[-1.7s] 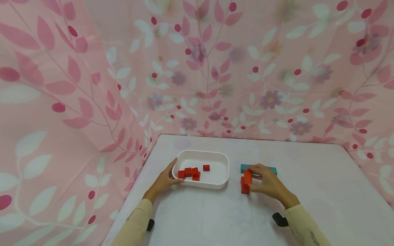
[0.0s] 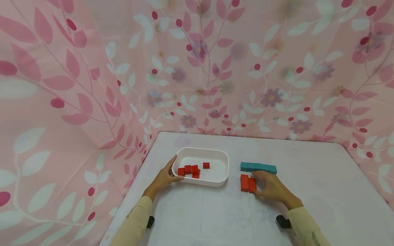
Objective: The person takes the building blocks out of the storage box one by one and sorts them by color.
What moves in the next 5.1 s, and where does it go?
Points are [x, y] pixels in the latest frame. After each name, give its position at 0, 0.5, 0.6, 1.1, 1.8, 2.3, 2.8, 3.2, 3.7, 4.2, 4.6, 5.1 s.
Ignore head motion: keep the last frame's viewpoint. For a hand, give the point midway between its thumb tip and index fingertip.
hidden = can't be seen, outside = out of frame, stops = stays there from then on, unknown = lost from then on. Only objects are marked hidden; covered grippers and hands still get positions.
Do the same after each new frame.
small red cube: [206, 165] [206, 165] [206, 165] [206, 165] [208, 174] [208, 173] [208, 167] [220, 163] [248, 169] [259, 182] [260, 185] [260, 186]
right hand: [252, 184] [222, 167] [215, 166] [202, 167] [205, 177] [205, 175] [204, 169] [218, 164] [245, 171] [258, 183] [258, 187] [256, 186]

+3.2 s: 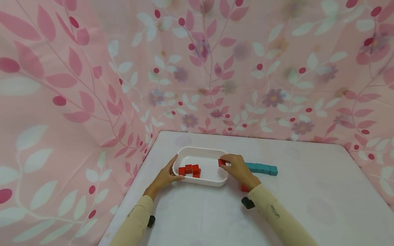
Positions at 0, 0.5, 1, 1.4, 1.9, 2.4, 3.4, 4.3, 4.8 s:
small red cube: [222, 163] [249, 169] [260, 182] [261, 186] stops
red cube: [195, 168] [195, 168] [195, 168] [195, 168] [195, 168] [195, 168] [195, 168] [200, 167] [221, 168]
right hand: [219, 163] [246, 171] [259, 183] [259, 187] [257, 187] [233, 171] [194, 167] [197, 168] [218, 169]

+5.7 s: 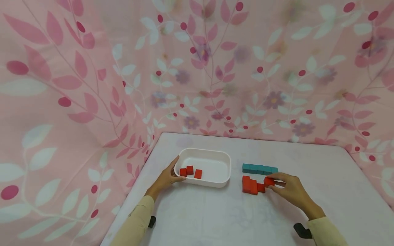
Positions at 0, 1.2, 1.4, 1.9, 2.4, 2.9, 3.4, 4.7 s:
flat red rectangular block: [198, 174] [198, 174] [198, 174] [198, 174] [198, 174] [198, 174] [198, 173] [225, 168]
right hand: [268, 184] [267, 188] [263, 186] [225, 171] [204, 172] [197, 172] [196, 173] [223, 170]

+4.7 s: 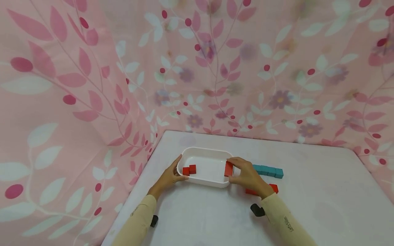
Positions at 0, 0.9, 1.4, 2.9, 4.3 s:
flat red rectangular block: [228, 169] [282, 187] [282, 192] stops
right hand: [226, 170] [278, 188] [278, 192] [218, 169] [190, 169]

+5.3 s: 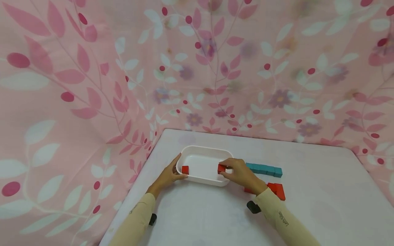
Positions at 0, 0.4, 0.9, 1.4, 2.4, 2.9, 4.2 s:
red cube: [222, 169] [238, 178] [247, 193] [249, 201] stops
right hand: [218, 170] [234, 181] [245, 194] [246, 202] [245, 204] [243, 202] [186, 167]

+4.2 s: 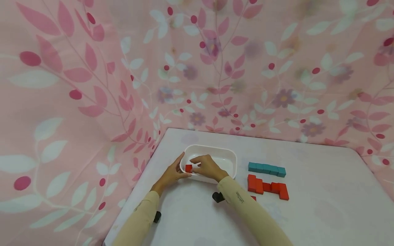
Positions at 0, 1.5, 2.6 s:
red cube: [188, 168] [202, 165] [255, 186]
right hand: [190, 166] [199, 166] [253, 188]

